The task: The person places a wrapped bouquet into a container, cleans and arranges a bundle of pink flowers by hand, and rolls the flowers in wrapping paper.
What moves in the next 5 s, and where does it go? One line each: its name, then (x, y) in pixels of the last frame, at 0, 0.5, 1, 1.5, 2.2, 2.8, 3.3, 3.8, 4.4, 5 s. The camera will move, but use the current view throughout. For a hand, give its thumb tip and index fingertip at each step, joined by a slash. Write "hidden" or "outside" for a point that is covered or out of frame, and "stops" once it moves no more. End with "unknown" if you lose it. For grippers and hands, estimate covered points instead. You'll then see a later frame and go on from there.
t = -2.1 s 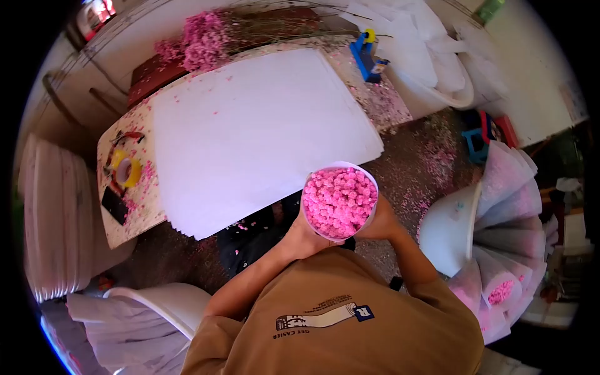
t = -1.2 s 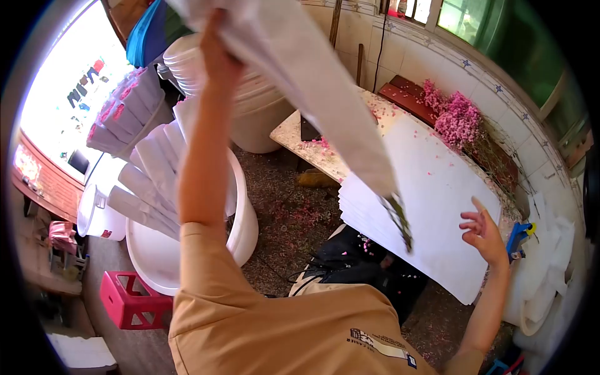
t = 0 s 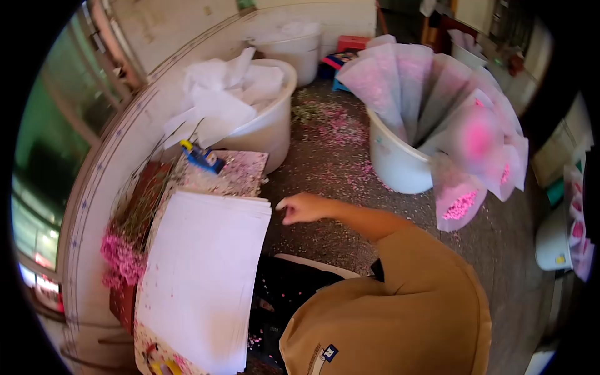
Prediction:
bundle of pink flowers: (472, 136) (476, 135) (461, 79) (300, 220) (168, 352) (173, 306) (177, 304) (174, 332) (175, 357) (182, 308)
translucent white bouquet sleeve: (464, 136) (468, 135) (454, 90) (333, 162) (182, 338) (190, 297) (192, 297) (195, 293) (208, 273) (299, 70)
left hand: (204, 362)/(197, 358) (234, 306)/(232, 298) (241, 306)/(234, 296) (304, 261)/(289, 241) (212, 349)/(200, 335) (219, 301)/(231, 305) (240, 284)/(245, 287) (222, 296)/(220, 294) (165, 313)/(164, 316) (164, 311)/(163, 312)
right hand: (301, 212)/(295, 195) (457, 143)/(464, 145) (414, 84)/(423, 93) (202, 197)/(222, 185) (295, 238)/(262, 223) (320, 248)/(318, 244) (301, 249)/(298, 244) (276, 199)/(271, 197) (210, 231)/(215, 224) (352, 51)/(355, 54)

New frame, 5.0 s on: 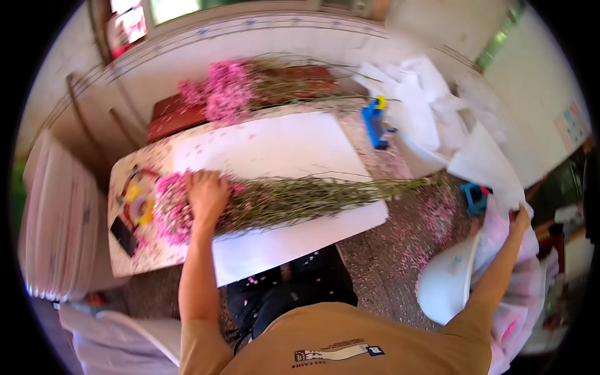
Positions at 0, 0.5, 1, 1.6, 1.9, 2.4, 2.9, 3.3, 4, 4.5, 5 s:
bundle of pink flowers: (258, 202) (247, 204) (234, 207) (239, 211) (240, 209) (239, 210) (241, 210) (238, 211) (222, 226) (325, 231) (312, 222)
translucent white bouquet sleeve: (487, 167) (455, 55) (412, 85) stops
small sprig of whitish flowers: hidden hidden hidden hidden hidden (175, 223) (149, 218) (136, 271) hidden hidden hidden
left hand: (225, 176)/(220, 175) (244, 219)/(248, 208) (186, 215)/(186, 205) (220, 229)/(221, 226) (227, 232)/(224, 232) (225, 234)/(221, 235) (105, 215)/(105, 213) (94, 268)/(94, 265) (211, 260)/(208, 236) (301, 262)/(304, 241) (286, 267)/(283, 242)
right hand: (521, 202)/(520, 205) (403, 99)/(408, 92) (284, 209)/(283, 182) (285, 211)/(284, 185) (287, 210)/(283, 188) (290, 212)/(283, 193) (290, 212)/(283, 194) (290, 213)/(284, 195) (249, 231)/(240, 191) (355, 235)/(358, 193) (352, 231)/(359, 194)

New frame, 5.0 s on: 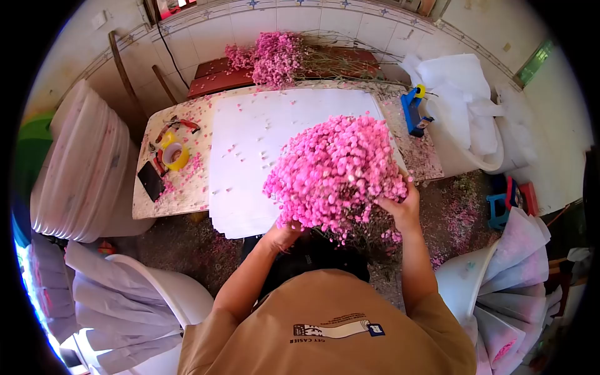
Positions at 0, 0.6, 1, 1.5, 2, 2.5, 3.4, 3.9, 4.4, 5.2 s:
bundle of pink flowers: (342, 186) (346, 181) (343, 185) (327, 185) (326, 192) (331, 184) (326, 185) (327, 186) (328, 183) (331, 183)
left hand: (309, 228)/(310, 203) (316, 207)/(310, 187) (294, 210)/(298, 197) (291, 231)/(287, 211) (252, 206)/(252, 193) (298, 155)/(298, 149) (322, 223)/(319, 242) (307, 212)/(314, 204) (321, 204)/(320, 201) (323, 219)/(326, 212)
right hand: (379, 197)/(391, 165) (383, 182)/(391, 152) (389, 178)/(391, 157) (367, 161)/(370, 139) (370, 181)/(384, 154) (328, 209)/(329, 195) (340, 195)/(336, 191) (352, 200)/(350, 198) (335, 209)/(334, 208) (332, 213)/(330, 211)

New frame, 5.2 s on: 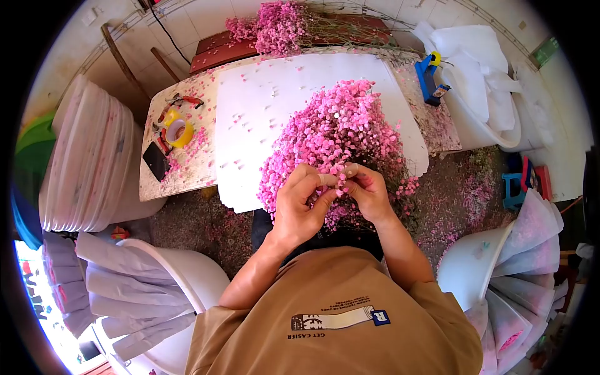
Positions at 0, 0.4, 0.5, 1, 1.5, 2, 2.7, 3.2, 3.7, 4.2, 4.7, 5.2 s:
bundle of pink flowers: (342, 150) (342, 151) (341, 151) (342, 150) (341, 151) (340, 151) (340, 151) (341, 151) (341, 151) (332, 154) stops
left hand: (334, 190)/(336, 183) (322, 185)/(325, 185) (331, 186)/(333, 181) (332, 189)/(326, 190) (320, 193)/(317, 185) (308, 187)/(317, 187) (316, 190)/(317, 180) (292, 181)/(299, 181) (320, 196)/(318, 186) (276, 192)/(280, 197) (286, 185)/(281, 176) (276, 183)/(275, 185)
right hand: (343, 183)/(342, 181) (346, 177)/(343, 175) (345, 177)/(342, 176) (337, 183)/(337, 181) (335, 187)/(334, 185) (336, 187)/(335, 186) (332, 193)/(331, 191) (332, 194)/(329, 190) (331, 193)/(326, 191) (348, 172)/(355, 149) (313, 190)/(309, 173) (311, 189)/(310, 182)

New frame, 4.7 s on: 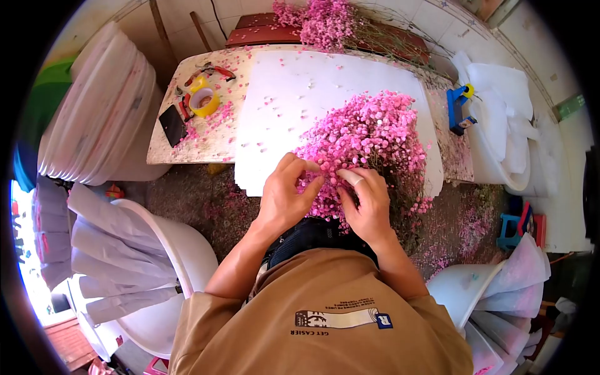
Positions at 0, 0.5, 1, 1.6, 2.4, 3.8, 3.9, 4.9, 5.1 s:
bundle of pink flowers: (366, 157) (369, 156) (369, 156) (370, 156) (371, 155) (369, 155) (369, 155) (381, 154) (379, 155)
left hand: (318, 178)/(315, 169) (309, 175)/(307, 176) (314, 185)/(315, 178) (320, 183)/(319, 173) (314, 174)/(319, 161) (311, 179)/(303, 179) (311, 178)/(303, 177) (329, 162)/(330, 158) (330, 165)/(330, 158)
right hand: (342, 189)/(345, 171) (340, 188)/(342, 180) (341, 187)/(343, 183) (336, 193)/(336, 189) (333, 196)/(331, 192) stops

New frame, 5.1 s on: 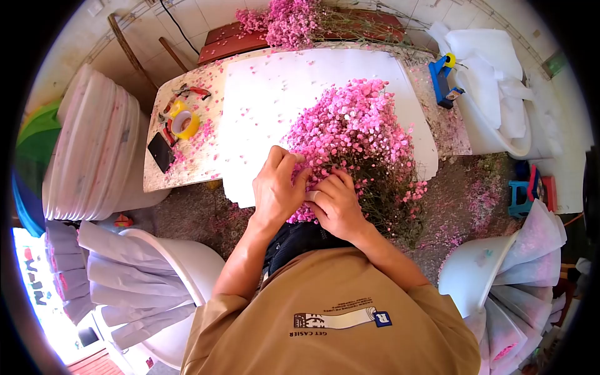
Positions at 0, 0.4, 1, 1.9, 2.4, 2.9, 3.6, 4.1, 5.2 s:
bundle of pink flowers: (354, 148) (357, 150) (368, 153) (358, 153) (357, 154) (349, 160) (340, 159) stops
left hand: (304, 169)/(302, 162) (300, 138)/(302, 134) (352, 120)/(347, 113) (342, 124)/(337, 130) (342, 118)/(338, 124) (345, 129)/(341, 133) (331, 129)/(331, 123) (328, 110)/(323, 109) (323, 96)/(325, 99)
right hand: (313, 203)/(311, 199) (313, 204)/(310, 201) (314, 207)/(311, 200) (310, 206)/(309, 201) (310, 210)/(309, 203) (361, 127)/(366, 112) (358, 124)/(361, 108) (356, 126)/(360, 111) (354, 126)/(358, 113)

